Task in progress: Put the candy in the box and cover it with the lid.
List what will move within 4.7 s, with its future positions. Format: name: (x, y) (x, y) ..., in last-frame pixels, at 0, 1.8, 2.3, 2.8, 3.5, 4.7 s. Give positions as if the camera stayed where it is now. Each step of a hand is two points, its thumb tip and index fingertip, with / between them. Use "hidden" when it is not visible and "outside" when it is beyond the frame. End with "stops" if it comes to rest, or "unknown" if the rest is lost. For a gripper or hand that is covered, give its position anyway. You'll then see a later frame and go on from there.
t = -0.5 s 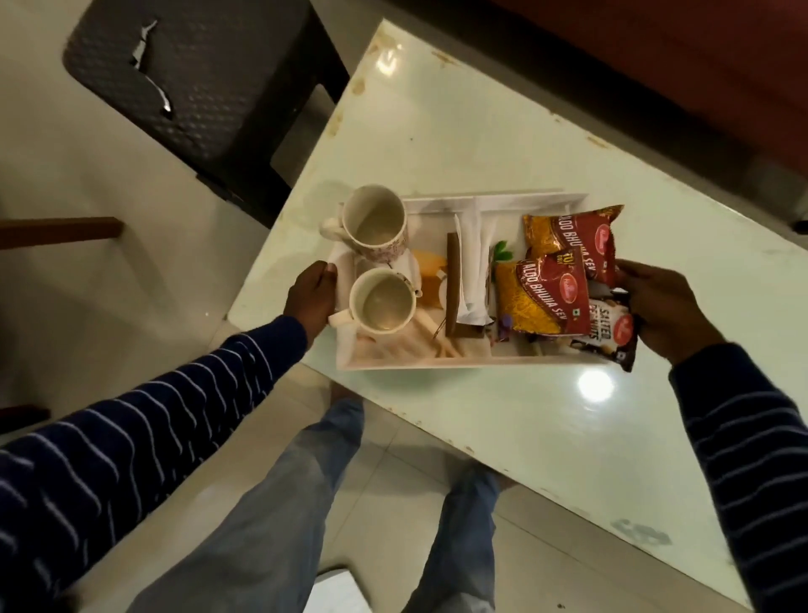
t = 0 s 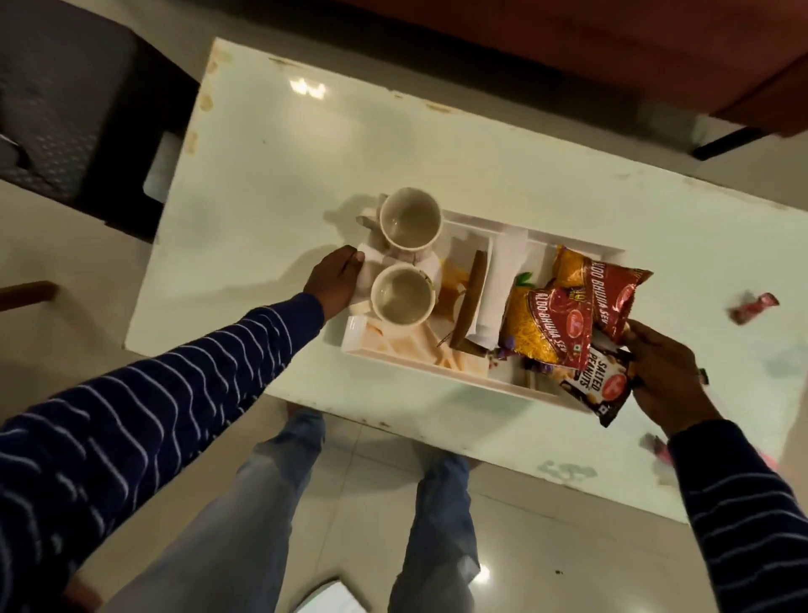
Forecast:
white tray with mugs and snacks: (486, 310) (518, 296) stops
clear plastic box: hidden (754, 487) (736, 476) (658, 514) (626, 492) (625, 460)
pink lid: hidden (763, 484) (751, 478) (696, 530) (748, 489) (782, 487)
red wrapped candy: (662, 451) (662, 451) (662, 451) (662, 451) (662, 451) (578, 420)
left hand: (359, 256)/(359, 276) (626, 481)/(625, 439) (659, 538)/(663, 445) (640, 555)/(647, 456) (636, 551)/(618, 431) (634, 503)/(618, 398)
right hand: (620, 345)/(609, 327) (740, 493)/(799, 479) (700, 481)/(760, 463) (650, 533)/(675, 491) (756, 506)/(737, 492) (716, 414)/(731, 384)

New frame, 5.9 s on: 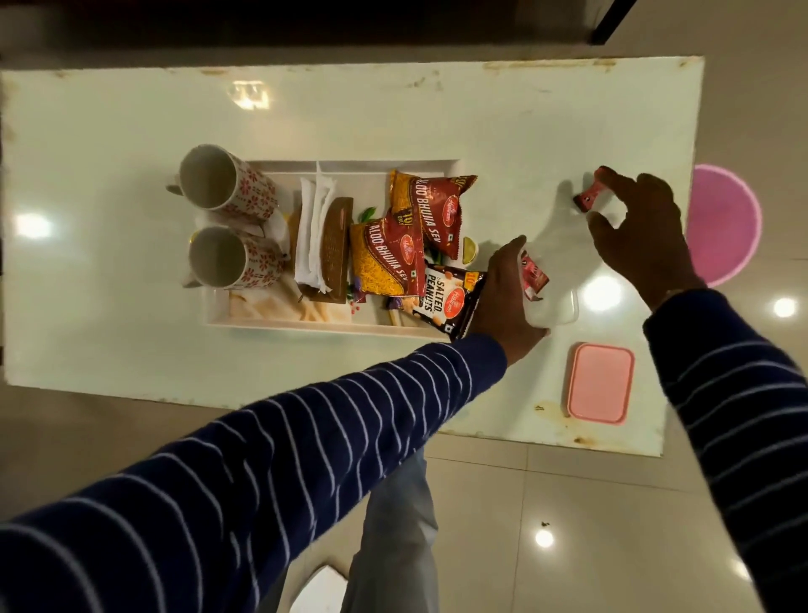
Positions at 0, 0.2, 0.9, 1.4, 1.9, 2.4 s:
pink lid: (600, 383) (600, 383) (600, 383) (613, 373) (559, 296) (544, 286)
left hand: (554, 328)/(516, 243) (547, 316)/(510, 240) (538, 328)/(514, 244) (541, 329)/(510, 243) (551, 321)/(507, 244) (531, 338)/(505, 245)
right hand: (592, 219)/(597, 179) (583, 231)/(586, 209) (599, 362)/(650, 350) (592, 361)/(643, 355) (602, 303)/(591, 284) (573, 284)/(579, 267)

